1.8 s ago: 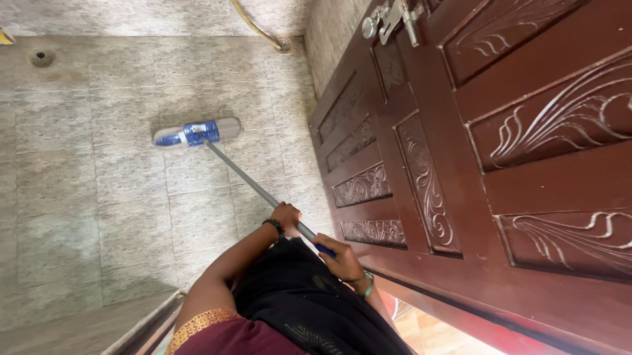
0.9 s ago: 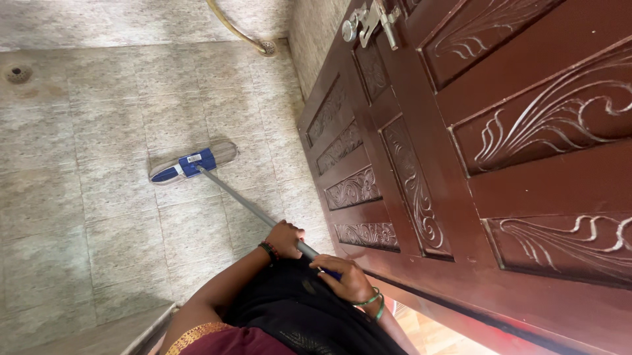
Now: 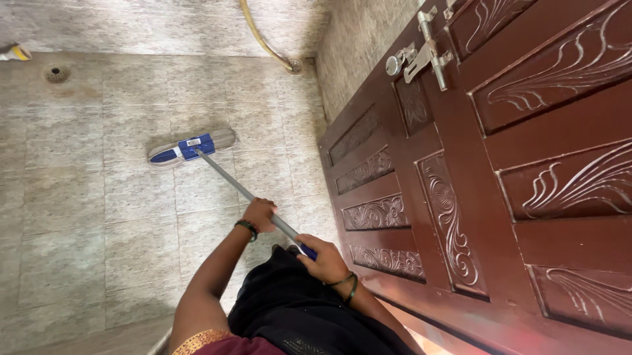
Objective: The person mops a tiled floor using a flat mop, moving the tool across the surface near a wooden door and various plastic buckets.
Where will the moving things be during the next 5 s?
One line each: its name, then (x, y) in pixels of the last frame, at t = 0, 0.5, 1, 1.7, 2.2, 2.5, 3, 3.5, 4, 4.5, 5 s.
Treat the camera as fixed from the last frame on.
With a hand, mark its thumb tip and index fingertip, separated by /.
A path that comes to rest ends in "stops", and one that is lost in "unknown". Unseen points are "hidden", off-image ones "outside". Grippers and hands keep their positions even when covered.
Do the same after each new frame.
blue flat mop with grey handle: (232, 181) (252, 204) (275, 254) (215, 238) (188, 223) (204, 230) (248, 271) (262, 269) (206, 253) (198, 257) (260, 292)
left hand: (273, 224)/(273, 220) (298, 249)/(302, 240) (328, 281)/(325, 267) (278, 254)/(277, 250) (248, 239)/(247, 229) (270, 254)/(268, 241) (315, 279)/(316, 272) (329, 282)/(329, 277) (276, 262)/(275, 250) (267, 271)/(263, 254) (324, 301)/(326, 289)
right hand: (298, 257)/(297, 237) (342, 283)/(340, 271) (371, 324)/(363, 310) (292, 304)/(288, 299) (256, 276)/(250, 274) (293, 290)/(285, 287) (361, 314)/(353, 300) (371, 317)/(364, 303) (294, 311)/(287, 303) (286, 319)/(275, 313) (378, 338)/(369, 328)

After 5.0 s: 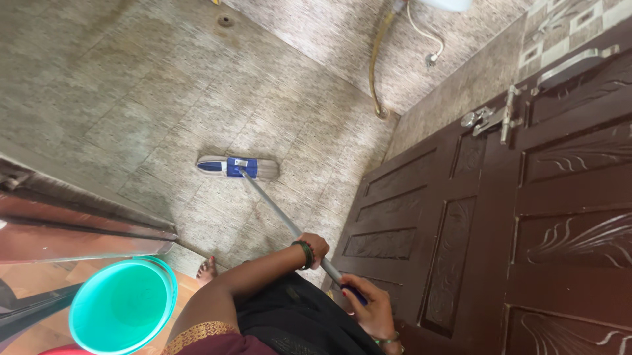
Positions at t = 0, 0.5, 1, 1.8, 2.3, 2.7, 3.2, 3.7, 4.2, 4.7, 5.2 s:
blue flat mop with grey handle: (275, 208) (274, 206) (254, 166) (246, 168) (273, 197) (261, 185) (233, 155) (242, 172) (259, 196) (239, 168) (225, 148)
left hand: (307, 263)/(313, 258) (309, 269)/(311, 266) (284, 218)/(286, 214) (278, 229)/(283, 216) (307, 254)/(310, 253) (295, 240)/(298, 238) (263, 208)/(269, 200) (272, 230)/(277, 221) (306, 261)/(311, 249) (286, 236)/(289, 223) (257, 215)/(268, 201)
right hand: (345, 290)/(344, 278) (341, 301)/(337, 292) (299, 233)/(297, 228) (294, 250)/(291, 239) (347, 276)/(346, 266) (321, 256)/(321, 248) (270, 223)/(271, 213) (291, 251)/(288, 237) (311, 268)/(310, 259) (280, 239)/(279, 229) (259, 218)/(252, 210)

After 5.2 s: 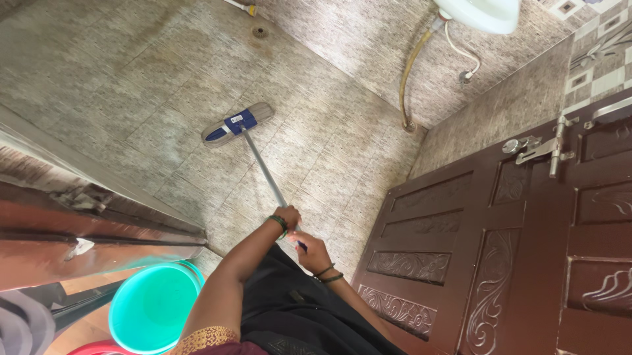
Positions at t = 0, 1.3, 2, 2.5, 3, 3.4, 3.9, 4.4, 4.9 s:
blue flat mop with grey handle: (265, 171) (269, 181) (266, 186) (285, 223) (281, 214) (272, 199) (280, 216) (299, 250) (284, 224)
left hand: (291, 237)/(301, 223) (308, 243)/(308, 230) (298, 240)/(303, 229) (335, 279)/(335, 272) (324, 268)/(335, 252) (318, 254)/(320, 247) (329, 268)/(328, 263) (355, 306)/(359, 294) (331, 287)/(334, 279)
right hand: (298, 246)/(292, 238) (308, 249)/(309, 238) (301, 263)/(301, 250) (348, 292)/(338, 282) (331, 276)/(321, 264) (315, 266)/(311, 257) (325, 294)/(322, 278) (366, 333)/(357, 322) (334, 310)/(327, 300)

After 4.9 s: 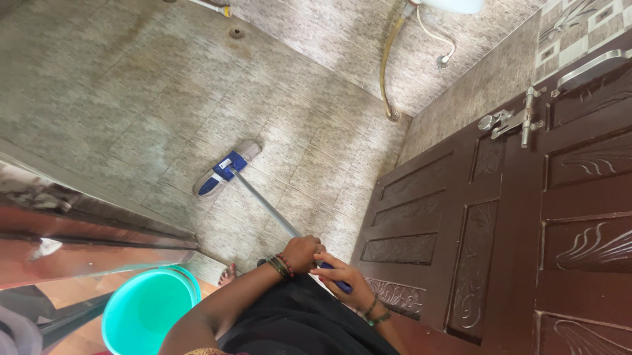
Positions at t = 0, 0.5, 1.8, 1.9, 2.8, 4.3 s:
blue flat mop with grey handle: (269, 207) (260, 201) (239, 146) (241, 141) (299, 203) (297, 208)
left hand: (320, 264)/(323, 256) (305, 251)/(306, 248) (277, 191)/(278, 188) (279, 191)/(283, 183) (333, 257)/(336, 254) (324, 244)/(327, 240)
right hand: (321, 281)/(314, 272) (303, 271)/(295, 263) (288, 202)/(280, 193) (292, 196)/(285, 186) (375, 292)/(371, 281) (369, 268)/(360, 260)

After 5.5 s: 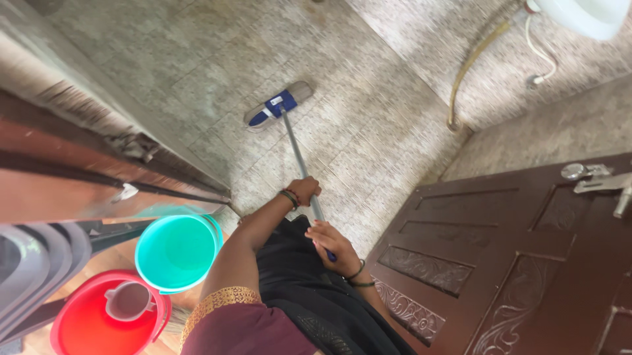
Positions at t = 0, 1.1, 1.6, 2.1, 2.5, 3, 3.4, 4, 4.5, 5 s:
blue flat mop with grey handle: (298, 155) (325, 187) (306, 141) (325, 197) (365, 261) (366, 228) (346, 172) (357, 198) (392, 266) (387, 229)
left hand: (308, 201)/(316, 195) (347, 230)/(350, 225) (325, 185)/(327, 180) (345, 243)/(350, 236) (375, 304)/(380, 301) (360, 275)/(370, 266) (335, 222)/(344, 219) (345, 243)/(348, 240) (373, 312)/(381, 300) (359, 265)/(371, 258)
right hand: (317, 242)/(308, 234) (379, 271)/(371, 259) (343, 216)/(334, 207) (378, 294)/(371, 285) outside (424, 350)/(423, 337) (361, 282)/(359, 270) (385, 303)/(404, 302) outside (405, 334)/(411, 324)

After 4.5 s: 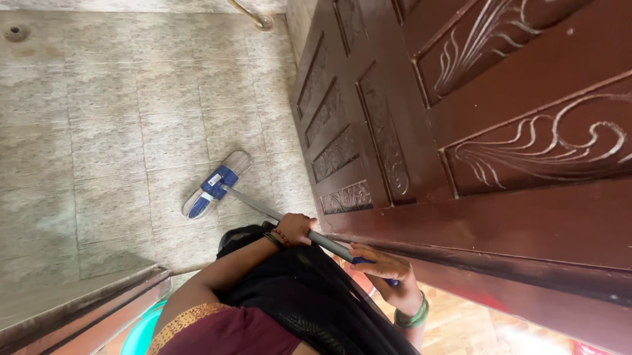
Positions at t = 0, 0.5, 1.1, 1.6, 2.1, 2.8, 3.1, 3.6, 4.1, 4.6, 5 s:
blue flat mop with grey handle: (270, 212) (245, 189) (201, 152) (251, 167) (291, 189) (267, 169) (270, 171) (280, 173) (242, 146) (215, 129) (228, 138)
left hand: (311, 242)/(309, 229) (276, 223)/(278, 208) (238, 190)/(241, 188) (274, 208)/(274, 204) (306, 228)/(307, 224) (287, 209)/(288, 205) (288, 210)/(289, 208) (297, 211)/(296, 208) (267, 187)/(267, 185) (241, 171)/(242, 172) (250, 183)/(250, 184)
right hand: (366, 276)/(355, 267) (313, 249)/(302, 243) (268, 217)/(265, 207) (317, 243)/(316, 233) (349, 285)/(349, 270) (330, 252)/(332, 243) (329, 259)/(329, 248) (357, 244)/(352, 231) (309, 223)/(306, 212) (272, 209)/(271, 198) (284, 225)/(286, 211)

